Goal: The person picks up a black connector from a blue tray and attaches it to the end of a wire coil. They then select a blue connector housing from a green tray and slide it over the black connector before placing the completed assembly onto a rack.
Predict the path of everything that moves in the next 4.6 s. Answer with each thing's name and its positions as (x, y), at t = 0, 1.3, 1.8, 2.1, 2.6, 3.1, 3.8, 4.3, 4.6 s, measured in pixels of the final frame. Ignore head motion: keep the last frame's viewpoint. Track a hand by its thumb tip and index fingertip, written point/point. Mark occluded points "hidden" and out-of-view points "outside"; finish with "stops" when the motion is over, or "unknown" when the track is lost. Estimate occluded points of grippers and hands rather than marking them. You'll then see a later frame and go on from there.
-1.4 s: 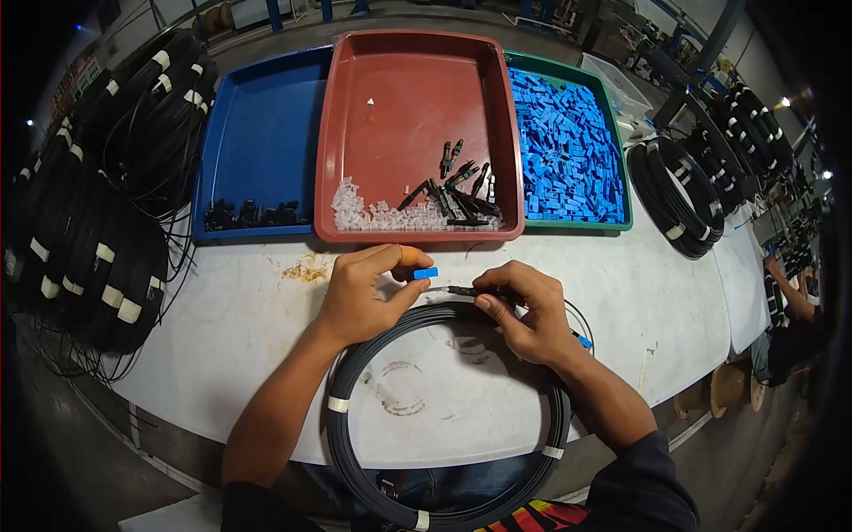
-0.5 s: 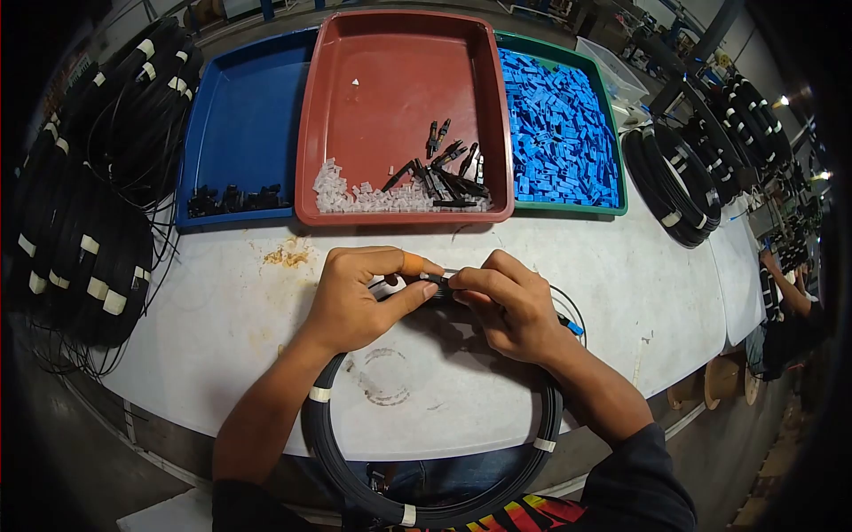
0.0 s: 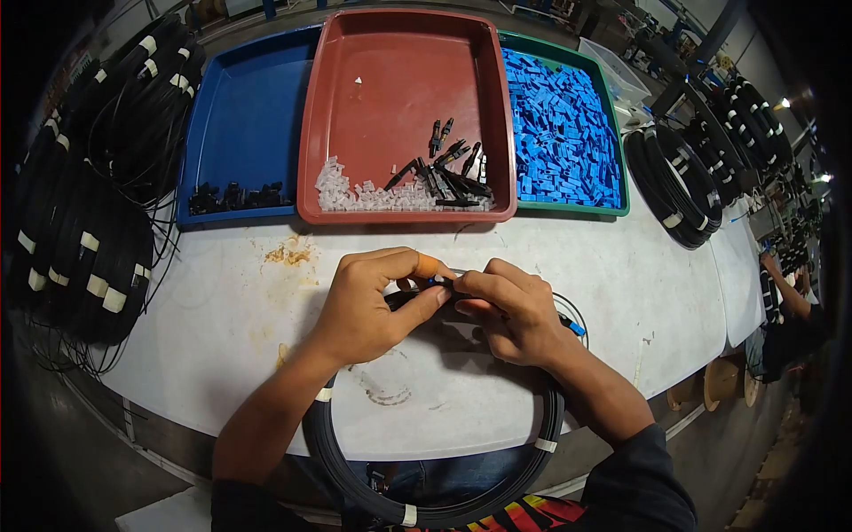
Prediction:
blue connector housing: (433, 282) (435, 281) (426, 262) (428, 267) (432, 276) (443, 288) (438, 287) (436, 304) (439, 309)
left hand: (441, 294)/(444, 277) (448, 297)/(447, 278) (431, 277)/(414, 247) (434, 282)/(420, 258) (437, 286)/(430, 267) (444, 298)/(438, 280) (437, 295)/(433, 250) (443, 313)/(440, 264) (446, 315)/(449, 264)
right hand: (469, 310)/(450, 279) (468, 303)/(471, 281) (479, 273)/(487, 257) (478, 275)/(483, 258) (477, 285)/(478, 268) (465, 293)/(470, 278) (493, 274)/(485, 263) (487, 306)/(486, 301) (481, 315)/(479, 306)

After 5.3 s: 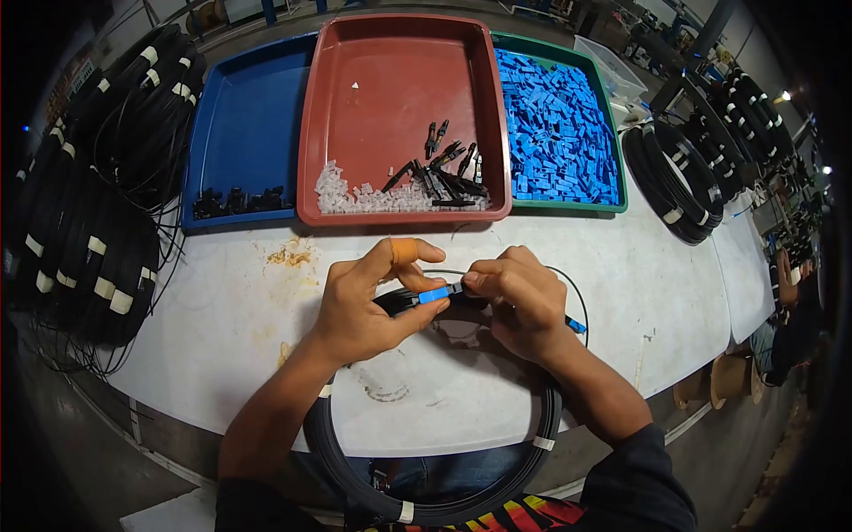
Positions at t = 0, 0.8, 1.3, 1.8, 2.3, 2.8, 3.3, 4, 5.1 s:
left hand: (439, 304)/(434, 259) (439, 307)/(429, 304) (435, 303)/(430, 308) (438, 308)/(433, 313) (434, 304)/(431, 310) (435, 301)/(429, 308) (435, 308)/(427, 315) (434, 312)/(429, 313) (436, 317)/(426, 325)
right hand: (480, 302)/(473, 283) (468, 303)/(468, 281) (471, 299)/(465, 284) (473, 302)/(462, 285) (461, 302)/(461, 289) (462, 298)/(461, 286) (460, 305)/(459, 290) (466, 315)/(462, 303) (471, 320)/(462, 305)

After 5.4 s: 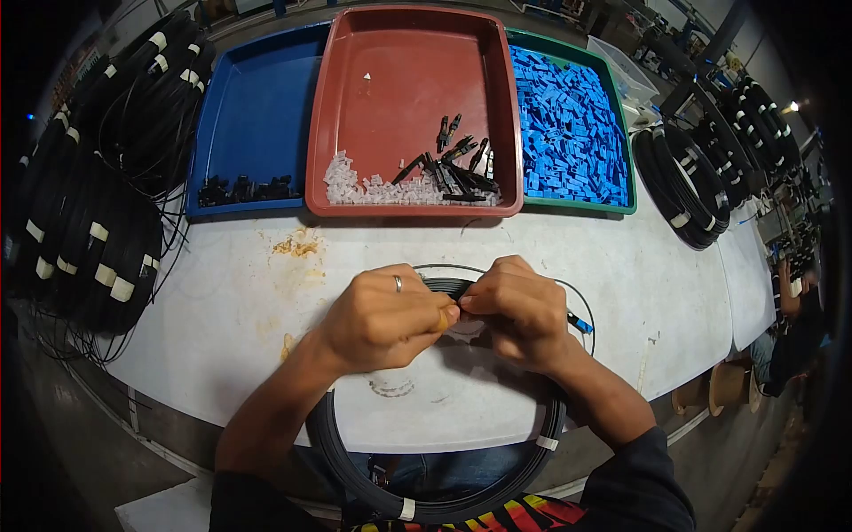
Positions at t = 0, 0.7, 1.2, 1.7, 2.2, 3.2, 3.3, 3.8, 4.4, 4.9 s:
right hand: (477, 318)/(474, 306) (472, 303)/(468, 295) (482, 293)/(476, 291) (478, 295)/(477, 299) (479, 316)/(474, 300) (476, 319)/(476, 303) (479, 309)/(477, 294) (487, 301)/(481, 294) (480, 303)/(480, 303) (478, 307)/(481, 303)

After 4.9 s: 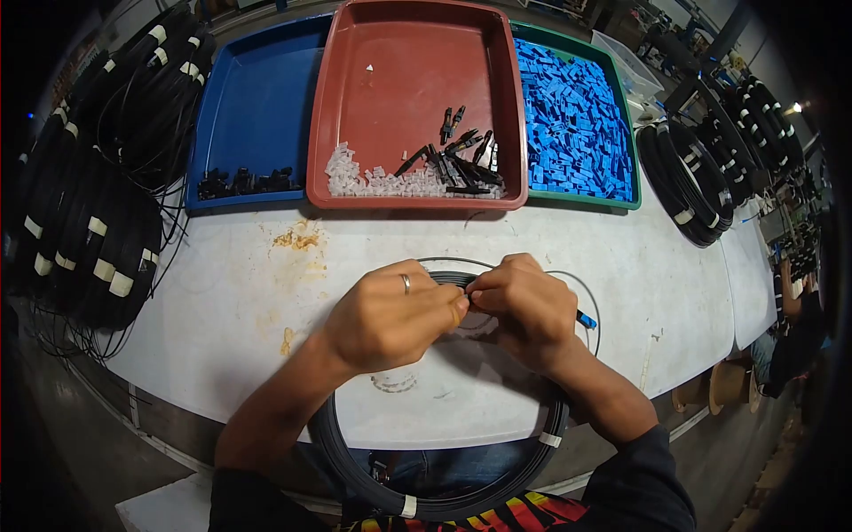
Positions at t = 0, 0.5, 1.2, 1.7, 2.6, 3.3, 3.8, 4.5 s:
right hand: (483, 301)/(486, 297) (494, 307)/(480, 295) (488, 317)/(480, 298) (487, 315)/(480, 301) (485, 308)/(482, 304) (488, 325)/(476, 304) (481, 324)/(478, 311) (486, 296)/(478, 281)

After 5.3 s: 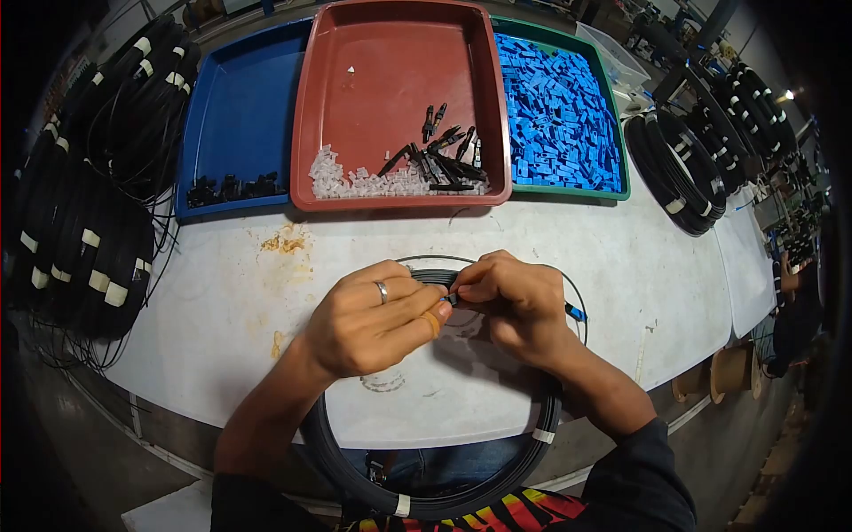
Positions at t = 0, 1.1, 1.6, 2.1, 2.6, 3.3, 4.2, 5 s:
blue connector housing: hidden hidden (446, 300) (444, 300) (442, 300) (440, 301) hidden (419, 287)
left hand: (445, 306)/(441, 311) (441, 303)/(421, 305) (437, 309)/(431, 312) (439, 308)/(431, 314) (441, 306)/(426, 304) (429, 314)/(421, 315) (430, 317)/(414, 328) (432, 326)/(414, 198)
right hand: (485, 310)/(474, 296) (479, 294)/(474, 290) (470, 306)/(466, 291) (481, 304)/(469, 290) (470, 293)/(473, 292) (460, 307)/(463, 294) (482, 312)/(467, 299) (458, 285)/(466, 240)

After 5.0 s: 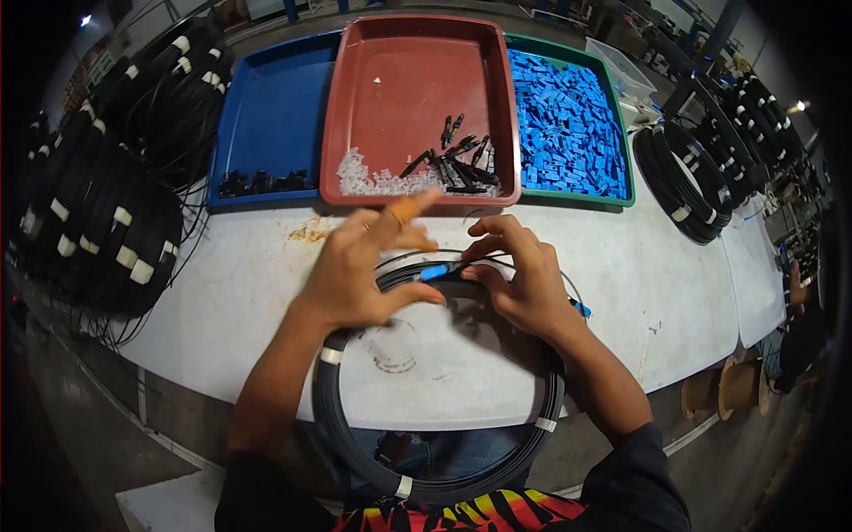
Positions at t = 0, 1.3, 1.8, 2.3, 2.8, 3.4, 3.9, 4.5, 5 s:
black cable coil with white tape: (438, 383) (287, 358) (444, 403) (447, 388) (448, 387) (451, 386) (450, 387) (459, 389) (475, 380)
blue connector housing: (433, 273) (410, 84) (373, 217) (360, 231) (349, 242) hidden hidden hidden hidden
left hand: (443, 305)/(431, 190) (300, 529)/(237, 472) (425, 531)/outside outside outside (384, 287)/(388, 279) (414, 226)/(413, 215) (354, 325)/(355, 287) (362, 361)/(347, 304)
right hand: (468, 273)/(476, 232) (444, 203)/(468, 58) (531, 296)/(532, 264) (558, 297)/(535, 278) (484, 281)/(479, 273) (493, 263)/(490, 249) (567, 277)/(554, 252) (545, 390)/(568, 331) (553, 387)/(576, 345)

